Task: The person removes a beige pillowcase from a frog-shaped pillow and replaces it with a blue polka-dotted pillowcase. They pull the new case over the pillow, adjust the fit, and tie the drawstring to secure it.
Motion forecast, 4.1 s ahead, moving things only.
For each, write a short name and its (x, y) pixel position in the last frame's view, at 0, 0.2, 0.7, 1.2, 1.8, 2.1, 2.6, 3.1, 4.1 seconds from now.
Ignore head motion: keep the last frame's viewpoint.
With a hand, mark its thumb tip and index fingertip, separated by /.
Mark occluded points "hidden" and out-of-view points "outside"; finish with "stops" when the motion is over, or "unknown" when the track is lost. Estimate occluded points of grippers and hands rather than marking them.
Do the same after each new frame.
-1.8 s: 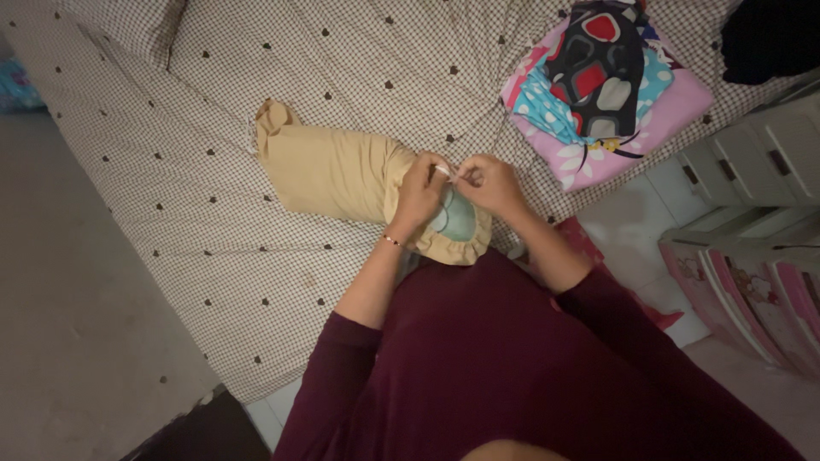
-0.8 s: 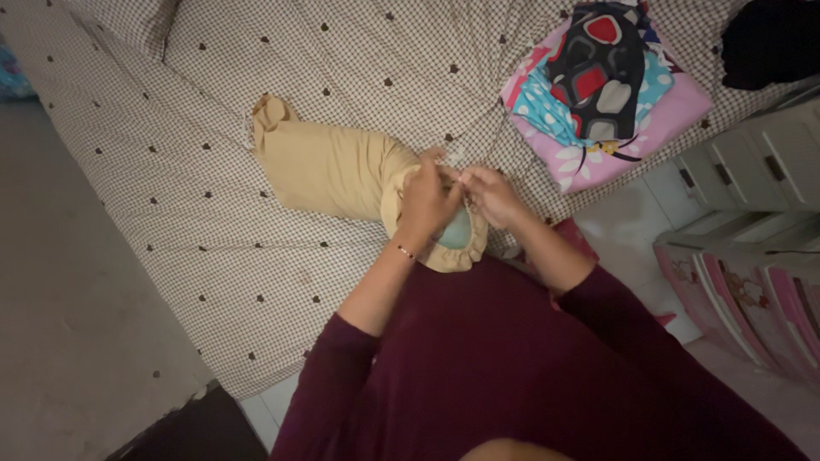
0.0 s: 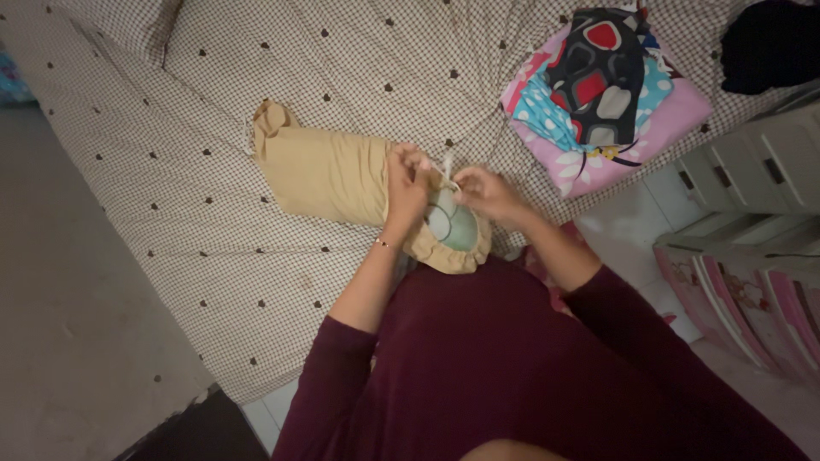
beige pillowcase: (359, 177) (362, 175) (352, 174) (345, 170) (348, 172) (350, 175) (361, 191) (373, 221) (326, 259)
green frog pillow: (452, 224) (452, 224) (452, 204) (442, 190) (461, 158) (450, 141) (467, 189) (495, 310) (412, 313)
left hand: (429, 161)/(416, 144) (450, 191)/(440, 162) (422, 171)/(420, 153) (409, 185)/(419, 175) (431, 175)/(454, 149) (467, 172)/(446, 124) (457, 182)/(430, 149) (475, 307)/(480, 285) (410, 272)/(389, 262)
right hand: (460, 198)/(460, 185) (459, 185)/(455, 175) (477, 187)/(471, 172) (463, 201)/(467, 182) (475, 212)/(472, 201) (439, 212)/(437, 205) (498, 219)/(495, 213) (471, 211)/(476, 194) (411, 277)/(413, 233)

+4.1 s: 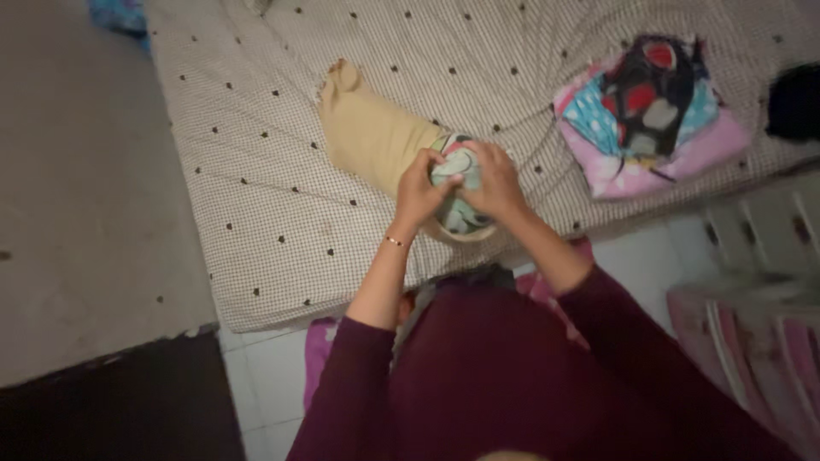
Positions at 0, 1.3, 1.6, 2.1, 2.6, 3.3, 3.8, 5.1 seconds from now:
beige pillowcase: (384, 147) (380, 139) (361, 142) (362, 138) (464, 129) (435, 123) (427, 111) (433, 190)
green frog pillow: (457, 186) (488, 110) (440, 64) outside outside (488, 40) (477, 33) (470, 74)
left hand: (454, 179)/(438, 166) (449, 210)/(437, 197) (449, 138)/(384, 99) (447, 37)/(384, 12) outside (422, 213)/(421, 210) (412, 181)/(381, 148) (441, 154)/(432, 143)
right hand: (452, 188)/(466, 142) (582, 4)/outside (499, 2)/outside (476, 111)/(471, 99) (482, 115)/(480, 107) (445, 213)/(447, 195) (447, 141)/(437, 124) (476, 164)/(476, 165)

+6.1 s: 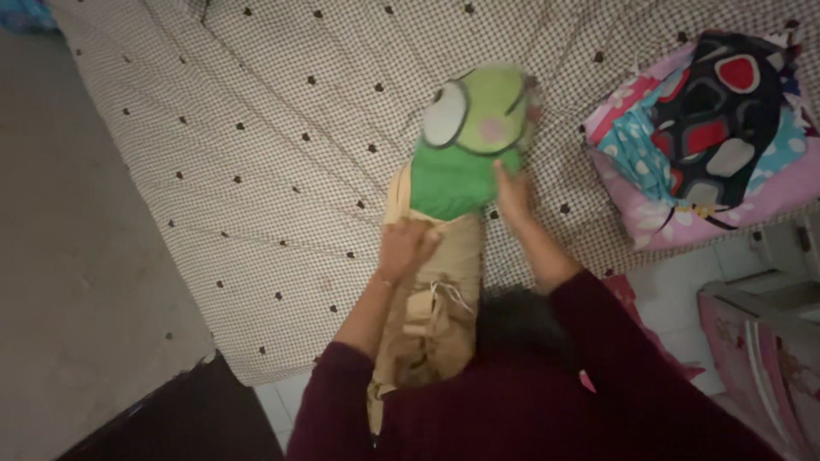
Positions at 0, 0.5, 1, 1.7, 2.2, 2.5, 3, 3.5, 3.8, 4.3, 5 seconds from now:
beige pillowcase: (436, 288) (447, 284) (492, 268) (456, 274) (424, 288) (463, 269) (471, 274) (431, 290) (447, 298) (441, 331) (428, 347)
green frog pillow: (468, 154) (523, 160) (508, 151) (462, 133) (423, 139) (429, 123) (421, 139) (370, 166) (370, 172) (364, 173) (391, 182)
left hand: (434, 236)/(428, 234) (431, 152)/(427, 142) (460, 247)/(464, 235) (458, 173)/(432, 136) (379, 74)/(373, 77) (437, 165)/(430, 146) (454, 273)/(438, 247) (393, 261)/(429, 247) (398, 276)/(415, 274) (399, 217)/(372, 213) (361, 164)/(355, 153)
right hand: (496, 161)/(501, 163) (564, 184)/(532, 164) (604, 132)/(575, 116) (448, 215)/(455, 190) (460, 283)/(471, 252) (481, 229)/(489, 214) (498, 222)/(512, 211) (438, 187)/(439, 177) (419, 210)/(408, 213) (406, 269)/(414, 253) (456, 338)/(464, 316)

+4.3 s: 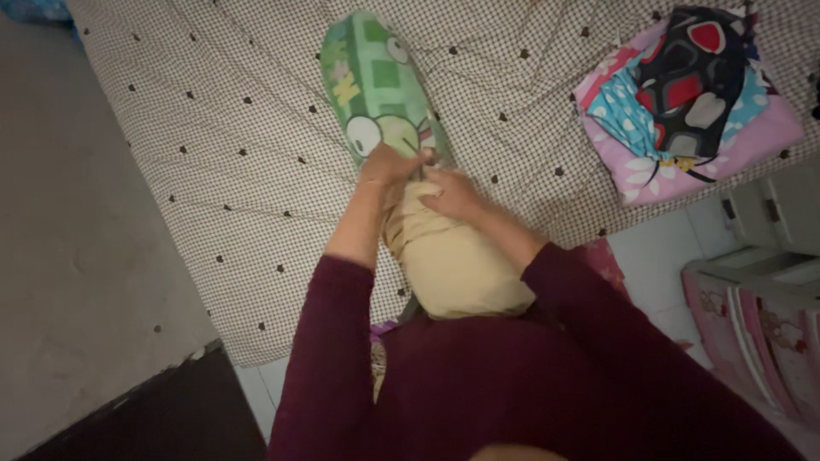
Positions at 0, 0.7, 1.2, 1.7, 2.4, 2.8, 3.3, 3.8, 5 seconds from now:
beige pillowcase: (455, 260) (448, 256) (454, 241) (445, 278) (487, 287) (391, 350) (374, 252) (365, 244) hidden
green frog pillow: (382, 113) (407, 121) (388, 129) (394, 155) (422, 137) (509, 53) (426, 134) stops
left hand: (413, 158)/(386, 159) (380, 102)/(374, 93) (412, 214)/(402, 200) (430, 298)/(408, 274) (468, 296)/(455, 286) (379, 379)/(372, 362) (371, 296)/(351, 270) (376, 271)/(373, 254) (627, 163)/(621, 152)
right hand: (422, 199)/(429, 185) (476, 244)/(482, 225) (437, 204)/(443, 179) (452, 255)/(463, 242) (447, 109)/(460, 111) (540, 35)/(553, 31) (428, 278)/(392, 244) (405, 277)/(378, 245) (667, 146)/(666, 141)

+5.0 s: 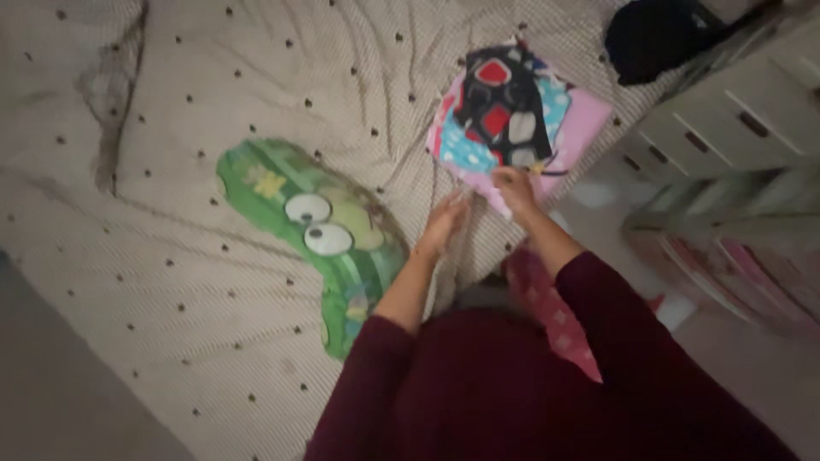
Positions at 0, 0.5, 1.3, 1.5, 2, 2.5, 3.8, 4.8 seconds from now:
blue polka-dot drawstring pillowcase: (464, 147) (464, 147) (526, 64) (469, 103) (443, 151) (443, 151) (443, 151) (495, 75)
folded blue polka-dot pillowcase: (553, 102) (553, 102) (516, 80) (451, 132) (474, 160) stops
black cloth with red and gray pattern: (502, 109) (497, 87) (467, 101) (428, 84) (426, 122) stops
pink flower-print pillowcase: (443, 128) (443, 128) (565, 93) (524, 107) (496, 131) (481, 133) (543, 120) (548, 103)
left hand: (463, 205)/(463, 193) (428, 191)/(424, 188) (430, 182)/(426, 181) (435, 186)/(432, 185) (428, 196)/(424, 193) (460, 212)/(437, 178) (420, 220)/(407, 198) (411, 222)/(398, 207)
right hand: (492, 175)/(491, 170) (460, 150)/(455, 144) (513, 97)/(523, 82) (491, 148)/(493, 123) (500, 153)/(503, 139) (443, 154)/(443, 141) (588, 85)/(597, 76) (515, 91)/(514, 80)

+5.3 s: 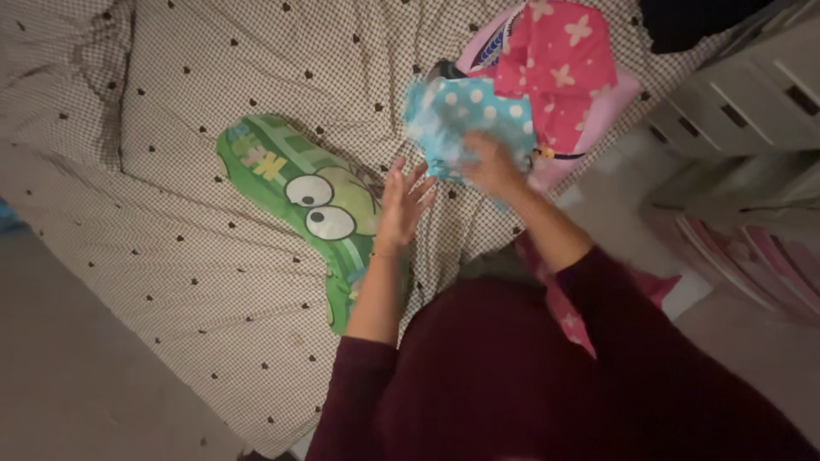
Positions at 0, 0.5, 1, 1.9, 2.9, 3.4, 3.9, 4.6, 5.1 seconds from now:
green frog pillow: (320, 209) (320, 209) (320, 209) (320, 209) (320, 209) (321, 220) (333, 207) (391, 281) (368, 294)
blue polka-dot drawstring pillowcase: (442, 128) (403, 207) (362, 176) (283, 252) (290, 293) (222, 283) (207, 263) (220, 253) (227, 249)
left hand: (403, 177)/(406, 164) (337, 248)/(337, 229) (248, 316)/(244, 306) (279, 350)/(277, 335) (253, 331)/(256, 318) (214, 363)/(209, 364) (239, 305)/(217, 294) (261, 281)/(244, 270) (253, 293)/(262, 289)
right hand: (458, 162)/(462, 139) (447, 176)/(460, 163) (474, 136)/(474, 112) (149, 216)/(158, 198) (276, 313)/(295, 295) (269, 262)/(264, 213) (335, 215)/(324, 203) (346, 275)/(348, 258) (285, 287)/(287, 274)

